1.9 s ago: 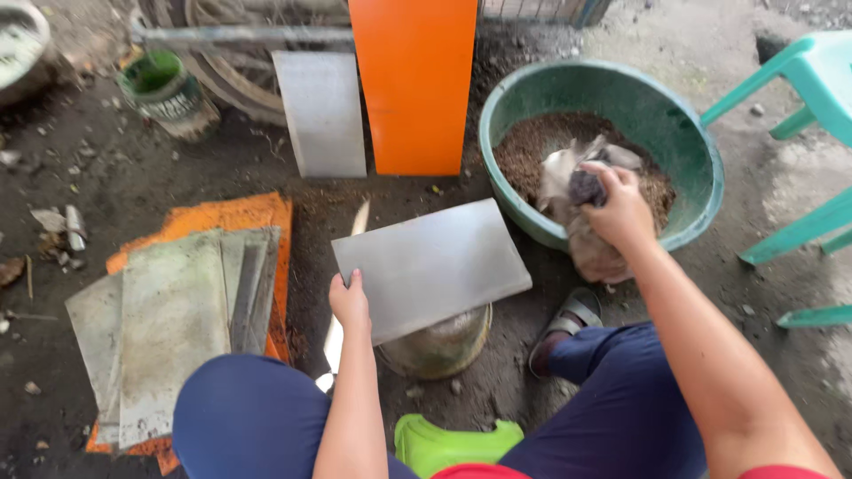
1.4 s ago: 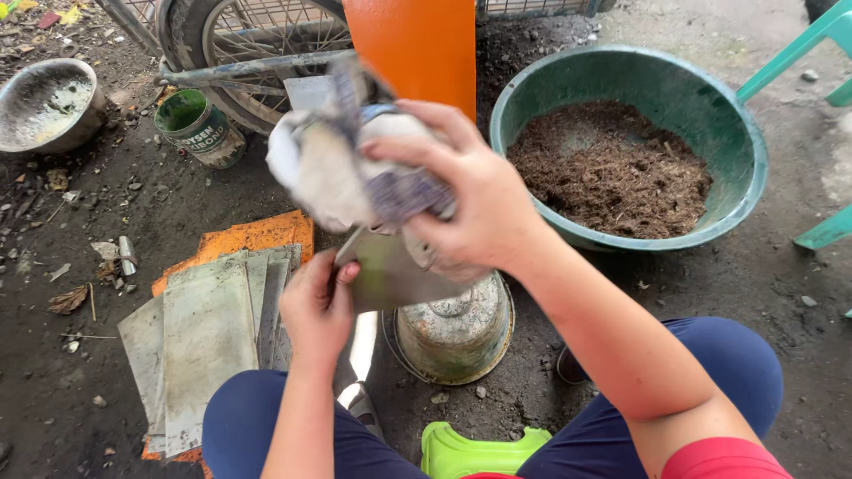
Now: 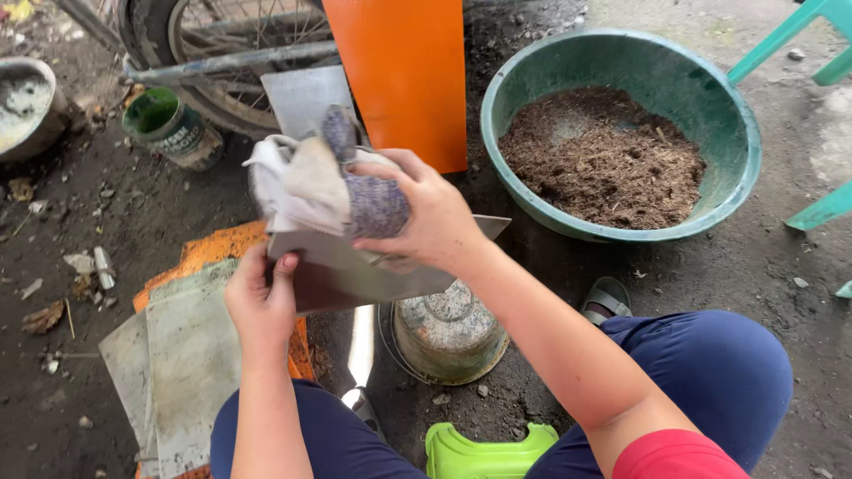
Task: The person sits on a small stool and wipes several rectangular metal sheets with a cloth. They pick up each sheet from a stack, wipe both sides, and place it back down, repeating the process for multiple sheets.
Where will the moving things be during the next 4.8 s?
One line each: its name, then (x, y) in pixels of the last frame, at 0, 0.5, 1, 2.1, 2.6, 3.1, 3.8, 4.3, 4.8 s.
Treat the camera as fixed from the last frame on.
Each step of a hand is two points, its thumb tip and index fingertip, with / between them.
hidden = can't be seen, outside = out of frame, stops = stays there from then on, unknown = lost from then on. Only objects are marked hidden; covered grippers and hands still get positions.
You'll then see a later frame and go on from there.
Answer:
crumpled grey-white cloth: (326, 193) (518, 249) (499, 189) (418, 149) (477, 133) (541, 116) (515, 176) (495, 254) (524, 206)
rectangular silver metal sheet: (373, 273) (356, 259) (364, 255) (466, 246) (426, 253) (418, 227) (455, 231) (424, 219) (431, 296)
left hand: (288, 256)/(280, 247) (257, 255)/(251, 246) (248, 278)/(243, 268) (424, 193)/(416, 196) (358, 238)/(356, 227) (338, 234)/(340, 229) (453, 180)/(431, 178) (409, 158)/(392, 155) (340, 280)/(336, 280)
right hand: (358, 250)/(359, 168) (518, 246)/(526, 214) (509, 217)/(512, 169) (443, 194)/(414, 130) (504, 178)/(491, 125) (562, 126)/(560, 99) (505, 190)/(517, 159) (484, 255)/(506, 225) (520, 209)/(546, 184)

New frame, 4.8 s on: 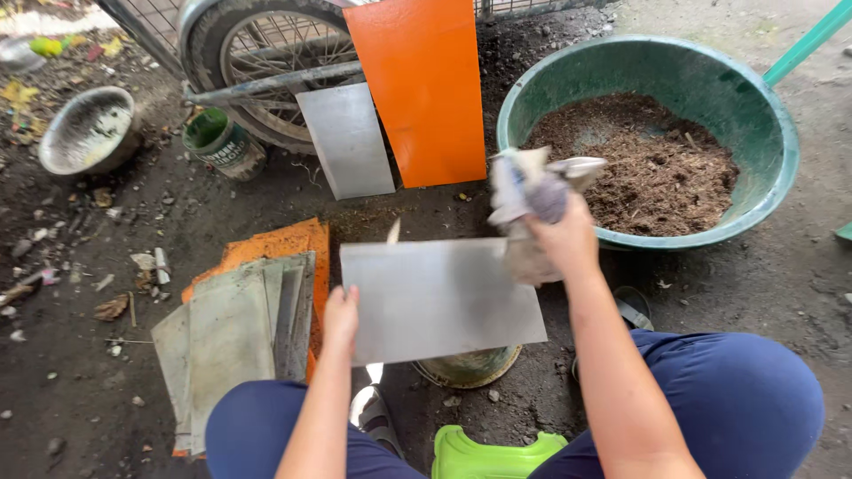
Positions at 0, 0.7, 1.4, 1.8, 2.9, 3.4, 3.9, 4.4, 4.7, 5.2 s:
crumpled grey-white cloth: (530, 210) (535, 226) (423, 309) (592, 236) (500, 223) (487, 256) (395, 308) (505, 210) (498, 238) (507, 290)
rectangular silver metal sheet: (442, 298) (472, 319) (474, 298) (457, 297) (453, 299) (453, 301) (469, 283) (461, 308) (473, 311) (472, 298)
left hand: (356, 279)/(353, 279) (389, 326)/(400, 331) (388, 316)/(398, 316) (374, 302)/(381, 298) (395, 336)/(386, 339) (405, 344)/(412, 335) (406, 344)/(407, 335) (399, 343)/(403, 338) (405, 341)/(413, 339) (406, 331)/(415, 329)
right hand: (525, 213)/(553, 189) (539, 252)/(538, 222) (440, 340)/(422, 325) (591, 241)/(594, 209) (500, 242)/(508, 198) (488, 293)/(470, 265) (402, 346)/(382, 333) (500, 238)/(489, 207) (490, 273)/(479, 247) (524, 326)/(501, 299)

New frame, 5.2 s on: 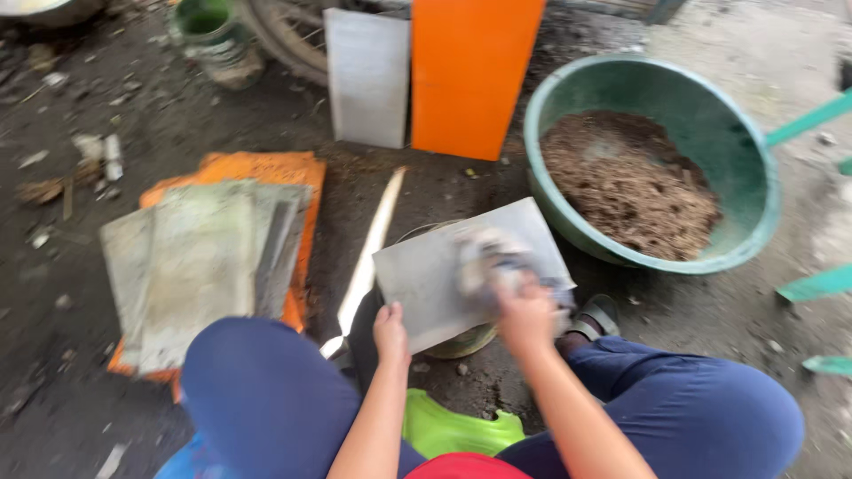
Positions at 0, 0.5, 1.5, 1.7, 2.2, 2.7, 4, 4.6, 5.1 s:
crumpled grey-white cloth: (503, 273) (441, 292) (441, 275) (507, 236) (470, 289) (471, 253) (464, 291) (477, 269) (477, 265)
rectangular silver metal sheet: (466, 273) (481, 263) (486, 266) (469, 269) (471, 256) (350, 32) (378, 81) stops
left hand: (397, 290)/(403, 290) (375, 290)/(391, 282) (359, 301)/(379, 289) (386, 285)/(387, 283) (388, 272)/(393, 275) (282, 11)/(289, 9) (320, 56)/(326, 20) (169, 262)/(150, 251) (241, 349)/(232, 355)
right hand: (510, 310)/(496, 280) (459, 333)/(434, 310) (472, 285)/(468, 245) (511, 265)/(511, 221) (495, 320)/(470, 299) (472, 287)/(460, 254) (448, 322)/(430, 299) (456, 305)/(446, 271) (457, 299)/(444, 264)

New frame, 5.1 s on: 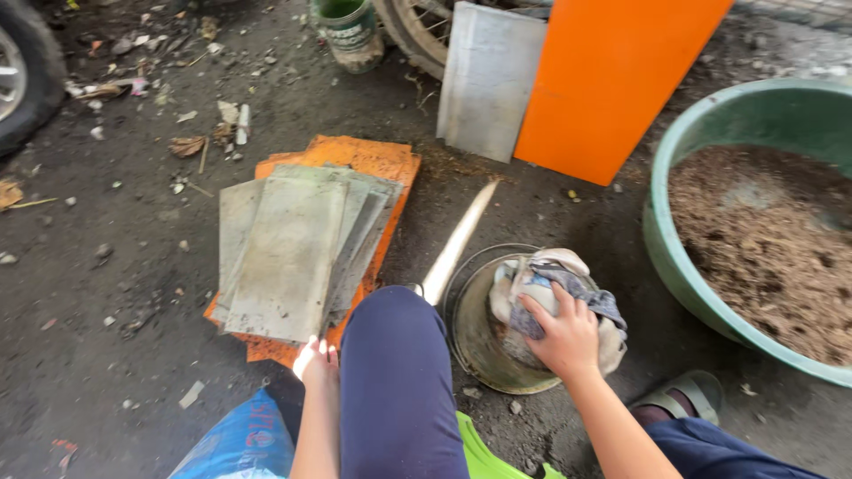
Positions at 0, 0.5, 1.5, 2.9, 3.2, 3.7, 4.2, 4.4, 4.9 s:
crumpled grey-white cloth: (559, 306) (551, 300) (557, 304) (797, 287) (754, 301) (611, 291) (531, 252) (652, 275) (607, 311)
stained rectangular metal sheet: (288, 255) (288, 255) (289, 253) (503, 204) (539, 301) (525, 319) (536, 317) (569, 301) (587, 301)
left hand: (310, 327)/(301, 329) (309, 303)/(308, 308) (305, 317)/(312, 318) (417, 292)/(414, 278) (453, 324)/(461, 319) (451, 307)/(452, 302) (440, 310)/(446, 312) (422, 308)/(424, 303) (556, 262)/(550, 259)
right hand: (528, 335)/(522, 297) (521, 329)/(516, 291) (527, 328)/(521, 291) (774, 290)/outside (738, 305)/(807, 265) (561, 304)/(586, 270) (541, 289)/(538, 254) (626, 283)/(640, 259) (585, 329)/(609, 314)

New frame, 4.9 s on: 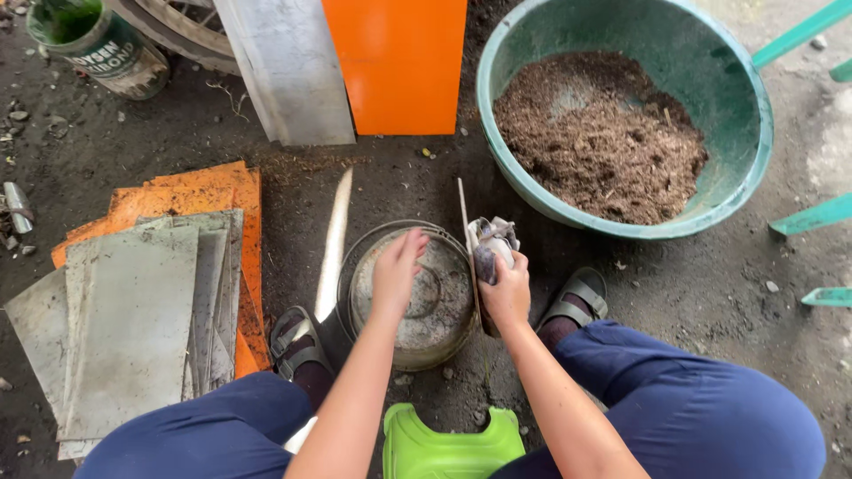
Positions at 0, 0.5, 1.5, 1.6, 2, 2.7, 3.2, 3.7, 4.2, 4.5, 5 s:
crumpled grey-white cloth: (493, 253) (522, 233) (449, 213) (498, 193) (550, 202) (479, 271) (557, 196) (373, 303) (464, 274) (457, 253) (392, 288)
stained rectangular metal sheet: (470, 253) (443, 255) (405, 304) (412, 300) (421, 285) (409, 284) (424, 281) (433, 273) (414, 284) (415, 281) (445, 270)
left hand: (420, 233)/(419, 230) (396, 257)/(398, 238) (332, 314)/(305, 317) (329, 313)/(308, 319) (322, 302)/(323, 306) (324, 313)/(336, 309) (301, 324)/(323, 310) (310, 325)/(336, 306) (319, 329)/(323, 316) (369, 344)/(359, 331) (370, 344)/(361, 326)
right hand: (481, 276)/(495, 254) (517, 243)/(544, 216) (446, 247)/(435, 218) (482, 228)/(483, 193) (547, 214)/(565, 171) (477, 307)/(458, 276) (557, 200)/(576, 161) (378, 347)/(349, 315) (482, 283)/(453, 233) (438, 291)/(402, 237) (366, 323)/(351, 315)

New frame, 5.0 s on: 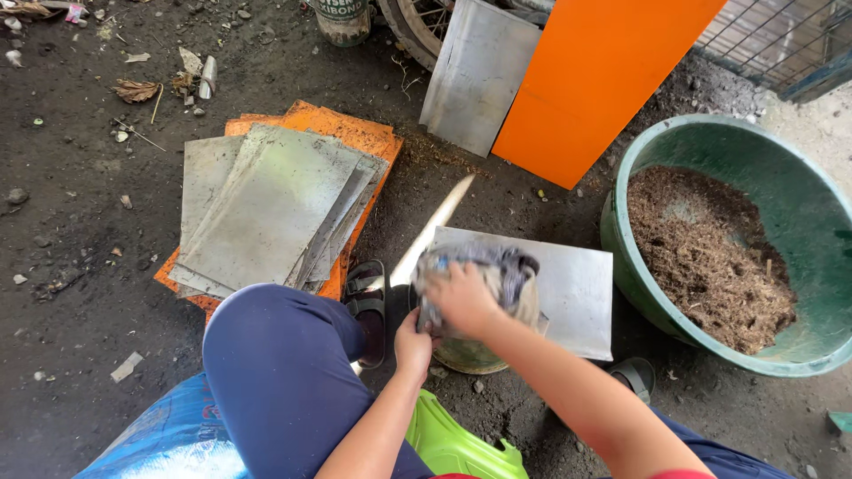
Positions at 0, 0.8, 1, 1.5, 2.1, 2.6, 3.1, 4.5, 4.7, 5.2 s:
crumpled grey-white cloth: (479, 283) (591, 320) (519, 323) (624, 339) (512, 291) (651, 332) (582, 283) (565, 270) (639, 301) (697, 283)
stained rectangular metal sheet: (526, 293) (508, 292) (512, 289) (504, 290) (503, 297) (506, 294) (505, 293) (497, 293) (510, 290) (517, 268)
left hand: (428, 323)/(425, 304) (419, 311)/(421, 300) (416, 307)/(416, 295) (409, 307)/(404, 290) (447, 338)/(450, 308) (456, 337)/(453, 307) (597, 327)/(576, 272) (422, 267)/(421, 266) (423, 263)/(417, 263) (439, 223)/(437, 219)
right hand: (444, 301)/(433, 288) (547, 320)/(545, 307) (484, 333)/(482, 318) (594, 333)/(594, 315) (469, 299)/(466, 268) (662, 297)/(676, 281) (619, 280)/(627, 254) (525, 264)/(532, 231) (624, 294)/(641, 262) (723, 279)/(764, 249)

